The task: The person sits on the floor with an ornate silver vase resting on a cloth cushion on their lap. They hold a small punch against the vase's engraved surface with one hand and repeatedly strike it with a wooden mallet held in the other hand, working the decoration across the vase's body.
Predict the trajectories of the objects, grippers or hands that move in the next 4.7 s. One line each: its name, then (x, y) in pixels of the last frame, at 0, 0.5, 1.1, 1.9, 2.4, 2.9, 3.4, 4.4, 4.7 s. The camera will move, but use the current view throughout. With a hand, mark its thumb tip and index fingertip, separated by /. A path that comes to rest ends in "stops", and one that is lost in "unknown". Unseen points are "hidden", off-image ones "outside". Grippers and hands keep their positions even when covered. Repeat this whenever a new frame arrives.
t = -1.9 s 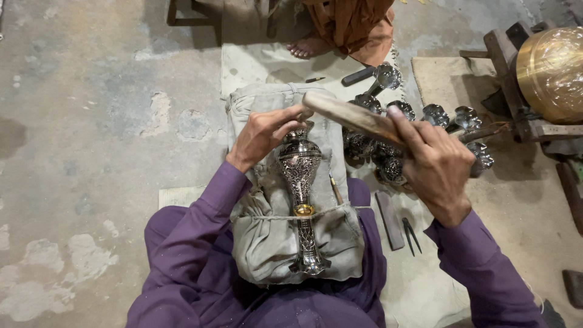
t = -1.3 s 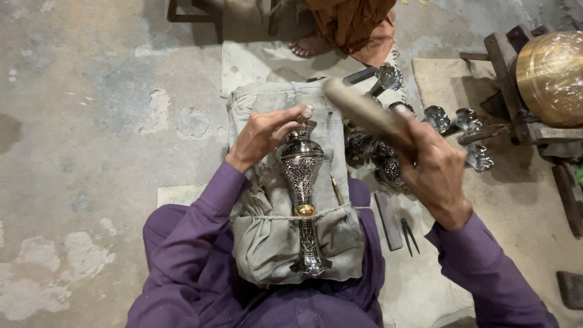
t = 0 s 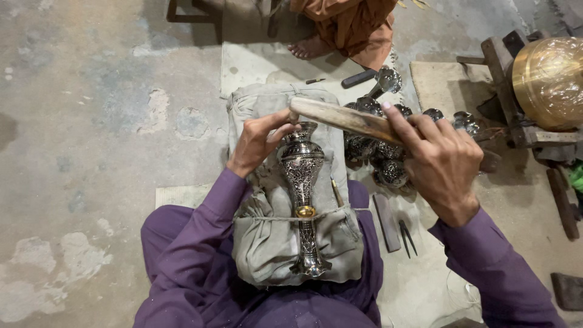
flat wooden mallet stick: (387, 130) (383, 125) (382, 122) (371, 120) (354, 208) (308, 275) (314, 252) (384, 176) (396, 167)
small engraving punch: (292, 119) (285, 123) (280, 123) (249, 170) (231, 197) (255, 234) (282, 274) (302, 97) (330, 106)
left hand: (295, 129)/(296, 107) (289, 128)/(291, 114) (286, 128)/(289, 118) (288, 124)/(287, 115) (235, 209)/(237, 203) (282, 273)/(280, 260) (290, 277)/(287, 262) (306, 113)/(299, 74) (325, 122)/(334, 90)
right hand: (406, 130)/(391, 108) (403, 119)/(382, 99) (391, 116)/(375, 98) (385, 117)/(370, 96) (360, 236)/(360, 219) (330, 282)/(319, 262) (330, 271)/(329, 253) (369, 218)/(376, 204) (382, 202)/(403, 175)

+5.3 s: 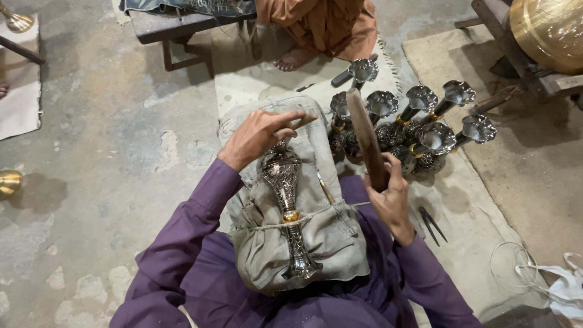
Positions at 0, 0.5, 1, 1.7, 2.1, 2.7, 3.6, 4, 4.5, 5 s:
flat wooden mallet stick: (369, 146) (367, 143) (359, 143) (365, 140) (367, 142) (364, 139) (358, 135) (359, 124) (352, 119) (345, 119)
small engraving punch: (302, 124) (302, 125) (299, 121) (296, 121) (291, 122) (288, 124) (280, 123) (277, 124) (272, 126) (267, 127)
left hand: (296, 134)/(305, 112) (294, 134)/(305, 114) (292, 134)/(300, 110) (289, 133)/(298, 112) (288, 134)/(293, 110) (283, 135)/(290, 114) (280, 134)/(282, 114) (276, 136)/(277, 114) (272, 136)/(272, 114) (270, 135)/(264, 114)
right hand: (363, 175)/(381, 152) (372, 170)/(387, 136) (375, 167)/(376, 131) (375, 157)/(376, 127) (372, 155)/(379, 124) (373, 148)/(370, 122) (372, 138)/(361, 112) (371, 131)/(360, 106) (367, 125)/(351, 99) (360, 126)/(342, 98)

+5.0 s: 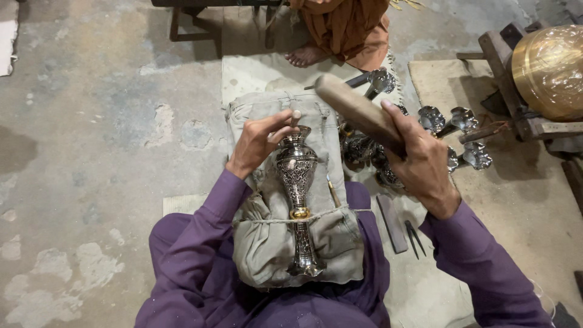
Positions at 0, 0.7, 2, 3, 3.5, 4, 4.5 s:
flat wooden mallet stick: (379, 126) (367, 122) (364, 114) (363, 105) (361, 110) (404, 144) (377, 166)
small engraving punch: (294, 119) (286, 122) (269, 127) (265, 126) (267, 127) (239, 126) (295, 111)
left hand: (295, 129)/(295, 106) (288, 131)/(288, 111) (281, 129)/(279, 121) (277, 127)/(276, 115) (277, 126)/(276, 114) (253, 143)/(231, 112) (300, 136)/(297, 104)
right hand: (390, 135)/(383, 105) (383, 123)/(370, 96) (356, 112)/(337, 84) (353, 100)/(335, 82) (355, 100)/(338, 82) (369, 200)/(379, 167) (366, 197)/(371, 172)

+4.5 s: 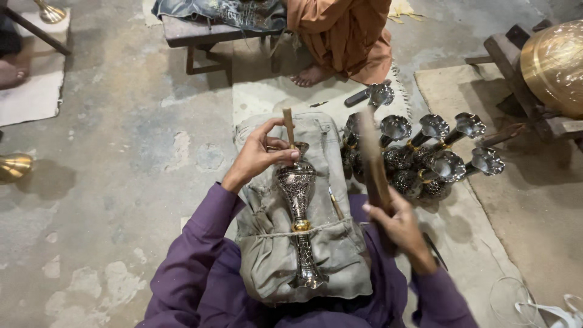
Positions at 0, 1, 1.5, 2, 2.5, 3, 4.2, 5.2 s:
flat wooden mallet stick: (375, 178) (378, 111) (382, 126) (378, 143) (376, 105) (376, 104) (379, 107) (368, 128)
small engraving punch: (290, 130) (300, 136) (302, 138) (299, 134) (298, 133) (298, 133) (300, 133) (294, 135)
left hand: (295, 153)/(292, 124) (298, 156)/(304, 130) (296, 159)/(304, 135) (296, 154)/(300, 129) stops
right hand: (367, 209)/(370, 184) (383, 138)/(380, 99) (389, 145)/(379, 107) (383, 155)/(358, 125) (388, 126)/(371, 92) (386, 130)/(371, 95) (387, 139)/(370, 104) (375, 149)/(361, 115)

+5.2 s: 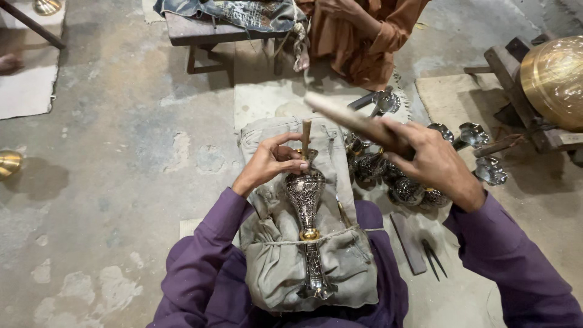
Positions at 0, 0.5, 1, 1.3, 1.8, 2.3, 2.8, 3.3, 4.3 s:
flat wooden mallet stick: (383, 137) (385, 107) (388, 108) (404, 130) (394, 133) (391, 133) (388, 135) (381, 152) (392, 146)
right hand: (388, 158)/(375, 124) (392, 142)/(387, 102) (399, 139)/(385, 103) (398, 148)/(387, 112) (403, 148)/(387, 111) (399, 146)/(383, 110) (399, 153)/(381, 113) (391, 165)/(370, 135) (407, 169)/(395, 130)

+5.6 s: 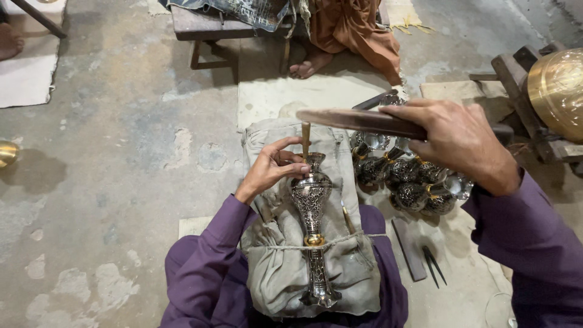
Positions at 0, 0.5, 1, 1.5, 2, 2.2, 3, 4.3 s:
flat wooden mallet stick: (401, 126) (403, 127) (404, 128) (401, 124) (394, 120) (401, 139) (395, 147) (412, 128)
small engraving punch: (305, 143) (306, 143) (306, 144) (306, 144) (306, 145) (305, 145) (315, 153) (330, 148)
left hand: (303, 165)/(305, 141) (303, 165)/(306, 138) (303, 165)/(306, 138) (303, 165)/(306, 139) (303, 167)/(307, 139) (303, 167)/(306, 140) (304, 175)/(314, 147) (321, 169)/(328, 143)
right hand: (405, 142)/(387, 105) (408, 140)/(391, 108) (407, 144)/(390, 109) (403, 144)/(386, 104) (400, 144)/(387, 105) (408, 158)/(386, 121) (404, 162)/(393, 124) (414, 166)/(411, 124)

